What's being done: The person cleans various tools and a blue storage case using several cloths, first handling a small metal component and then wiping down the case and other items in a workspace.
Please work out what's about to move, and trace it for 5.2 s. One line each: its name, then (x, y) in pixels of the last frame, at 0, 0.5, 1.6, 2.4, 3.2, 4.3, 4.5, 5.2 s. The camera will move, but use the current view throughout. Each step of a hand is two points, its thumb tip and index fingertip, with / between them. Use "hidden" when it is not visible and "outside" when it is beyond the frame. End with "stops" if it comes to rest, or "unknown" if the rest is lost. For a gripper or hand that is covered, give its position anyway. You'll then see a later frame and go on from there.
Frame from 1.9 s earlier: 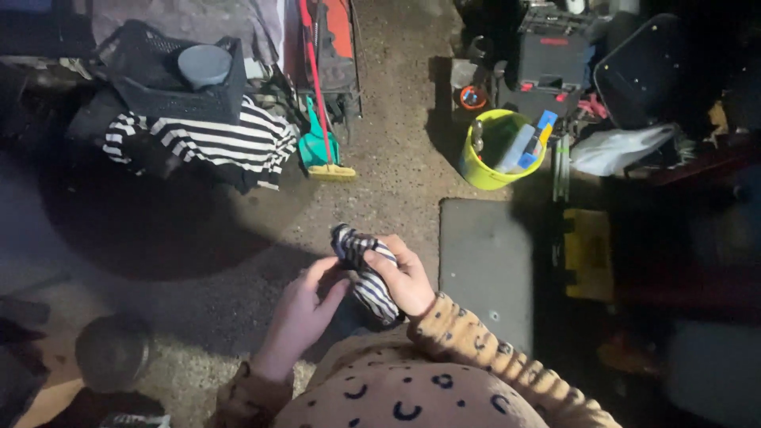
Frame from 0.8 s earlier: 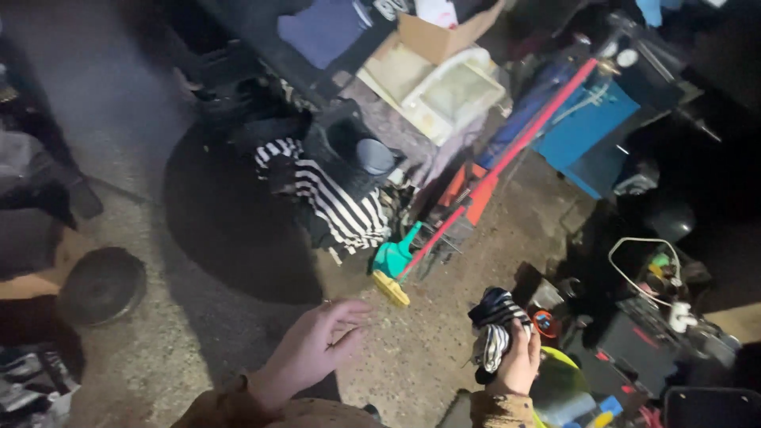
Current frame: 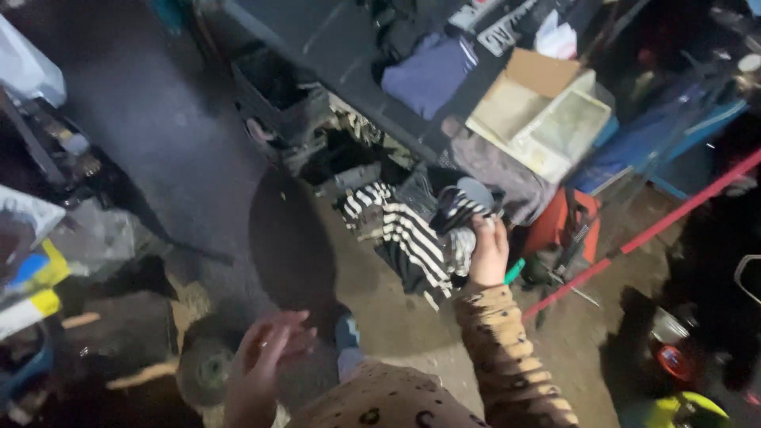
small black-and-white striped cloth: (461, 222) (326, 79) outside outside outside outside stops
left hand: (284, 326)/(301, 318) (184, 177)/(196, 175) outside outside outside outside outside outside
right hand: (483, 220)/(483, 214) (337, 63)/(337, 62) outside outside outside outside outside outside

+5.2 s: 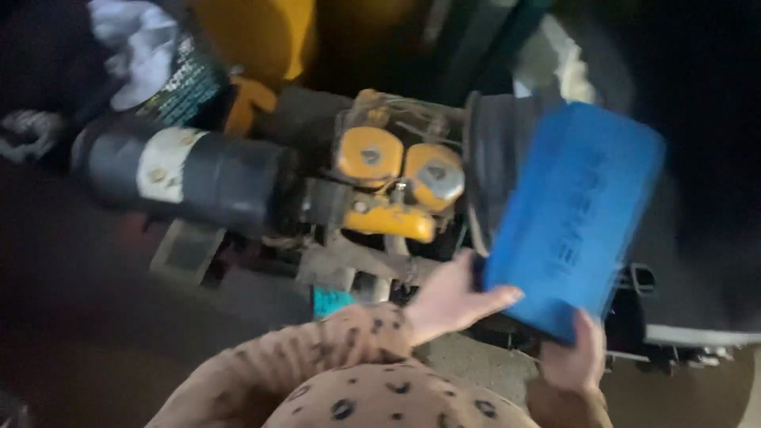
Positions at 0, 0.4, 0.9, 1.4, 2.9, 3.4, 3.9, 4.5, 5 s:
blue Dremel storage case: (573, 218) (591, 265) (438, 171) (399, 170) (389, 199) (389, 199) (389, 199) (389, 199) hidden
teal sock rag: (332, 302) (332, 302) (332, 302) (332, 302) (332, 302) (328, 288) (293, 321) outside outside
left hand: (515, 290)/(484, 271) (531, 319)/(499, 306) (402, 236)/(383, 240) (340, 279)/(334, 257) outside outside (207, 408)/(219, 392) (392, 427)/outside outside
right hand: (549, 337)/(573, 311) (597, 346)/(584, 326) (459, 253)/(478, 239) (425, 227)/(414, 214) (327, 325)/(327, 326) (319, 297)/(337, 291) (317, 328)/(317, 315) outside outside

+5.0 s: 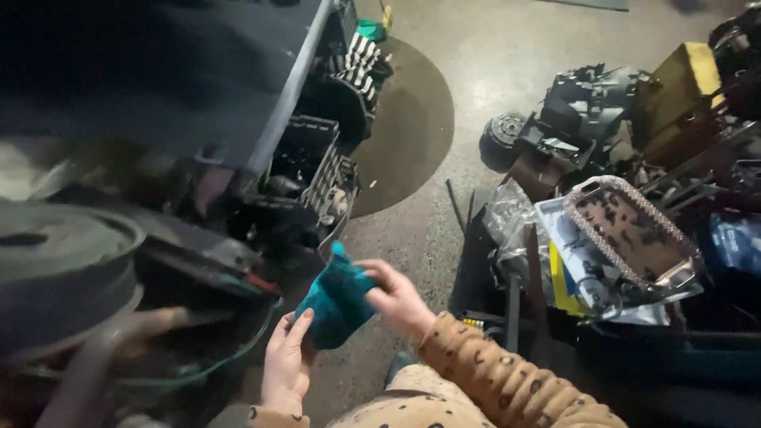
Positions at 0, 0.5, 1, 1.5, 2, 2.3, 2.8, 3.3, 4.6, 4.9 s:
teal sock rag: (337, 298) (393, 215) (422, 103) (449, 17) outside outside outside outside outside outside
left hand: (307, 312)/(301, 315) (391, 204)/(388, 202) (419, 75)/(422, 66) outside outside outside outside outside outside outside
right hand: (367, 297)/(352, 271) (410, 211)/(405, 203) (420, 93)/(425, 83) outside outside outside outside outside outside outside

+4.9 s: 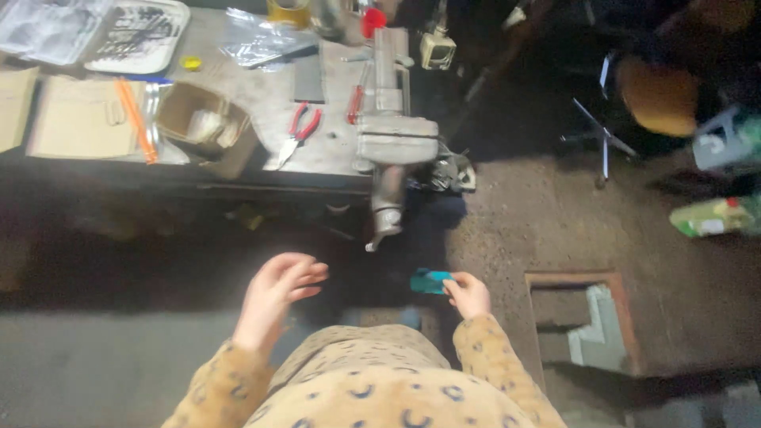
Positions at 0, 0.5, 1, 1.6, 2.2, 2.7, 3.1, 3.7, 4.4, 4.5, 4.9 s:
teal sock rag: (430, 282) (425, 172) (442, 148) (442, 148) (442, 148) hidden hidden hidden hidden hidden hidden
left hand: (307, 262)/(312, 262) (272, 295)/(270, 292) (324, 266)/(307, 262) (244, 410)/(234, 403) outside outside outside outside outside outside outside
right hand: (444, 283)/(448, 278) (451, 158)/(450, 156) (454, 161)/(457, 154) (454, 145)/(459, 130) outside outside outside outside outside outside outside

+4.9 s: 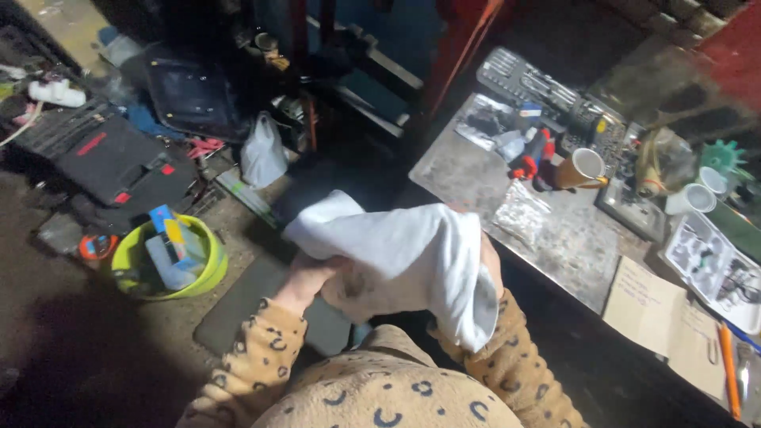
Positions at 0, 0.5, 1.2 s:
stained white cloth: (398, 259) (355, 283) (321, 257)
left hand: (350, 259)/(324, 224) (323, 263)/(285, 287) (272, 258)/(303, 244)
right hand: (481, 179)/(498, 158) (353, 244)/(361, 218) (333, 261)/(322, 241)

